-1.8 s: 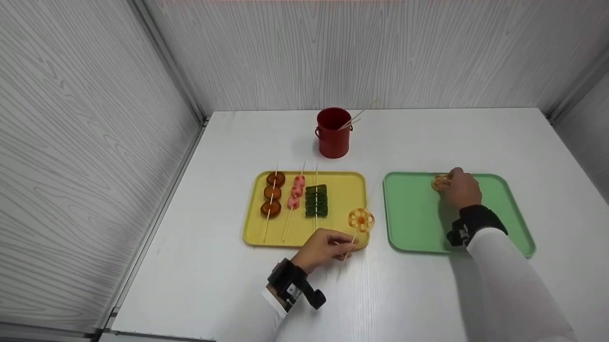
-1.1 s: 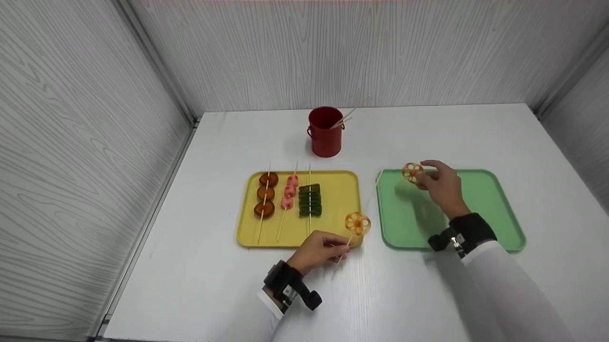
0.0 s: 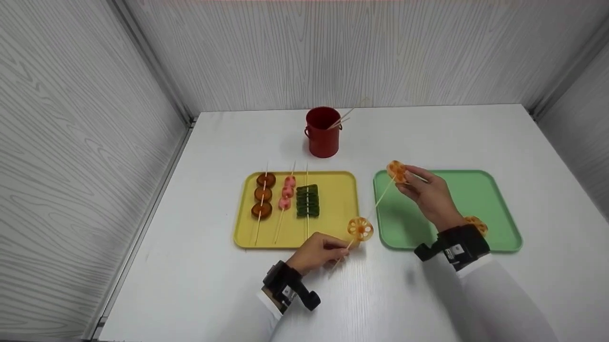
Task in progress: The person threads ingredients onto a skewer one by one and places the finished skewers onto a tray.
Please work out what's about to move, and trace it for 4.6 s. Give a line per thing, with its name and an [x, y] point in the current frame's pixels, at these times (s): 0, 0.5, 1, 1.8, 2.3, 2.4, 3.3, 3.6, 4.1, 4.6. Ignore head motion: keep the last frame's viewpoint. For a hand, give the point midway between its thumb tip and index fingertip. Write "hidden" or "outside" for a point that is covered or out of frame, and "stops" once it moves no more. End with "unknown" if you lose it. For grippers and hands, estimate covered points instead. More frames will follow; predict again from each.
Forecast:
wooden skewer: [364, 223] [363, 222] [363, 221] [362, 221] [363, 219] [363, 217] [356, 210] stops
lotus root slice: [360, 229] [359, 226] [359, 226] [358, 226] [359, 224] [359, 221] [355, 212] stops
lotus root slice: [397, 172] [396, 170] [397, 167] [396, 168] [392, 172] [387, 174] [368, 188] stops
left hand: [345, 246] [344, 243] [345, 242] [344, 242] [344, 240] [344, 239] [342, 229] stops
right hand: [401, 167] [399, 163] [401, 160] [400, 160] [396, 162] [392, 165] [369, 180] [367, 183] [380, 180] [438, 183]

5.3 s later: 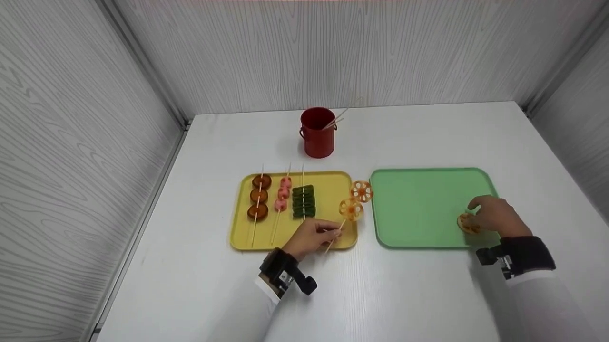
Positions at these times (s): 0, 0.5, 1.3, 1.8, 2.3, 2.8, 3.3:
wooden skewer: [350, 209] [349, 209] [352, 208] [361, 209] stops
lotus root slice: [362, 191] [361, 190] [364, 190] [370, 198] stops
lotus root slice: [467, 223] [461, 221] [414, 171] [409, 155] [403, 160] [401, 162] [398, 165]
right hand: [462, 210] [456, 212] [411, 161] [411, 149] [407, 154] [405, 155] [402, 158]

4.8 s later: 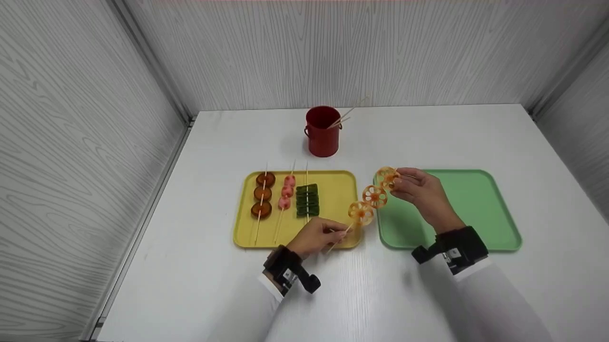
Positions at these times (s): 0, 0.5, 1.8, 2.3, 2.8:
wooden skewer: [364, 209] [362, 212] [347, 206] [334, 211] [333, 209]
lotus root slice: [361, 213] [357, 217] [345, 211] [334, 211] [333, 209]
lotus root slice: [374, 197] [371, 200] [353, 193] [335, 195] [333, 195]
lotus root slice: [386, 179] [383, 183] [360, 173] [335, 178] [333, 179]
left hand: [344, 228] [343, 230] [337, 225] [333, 220] [331, 219]
right hand: [392, 171] [387, 175] [384, 201] [384, 220] [384, 237]

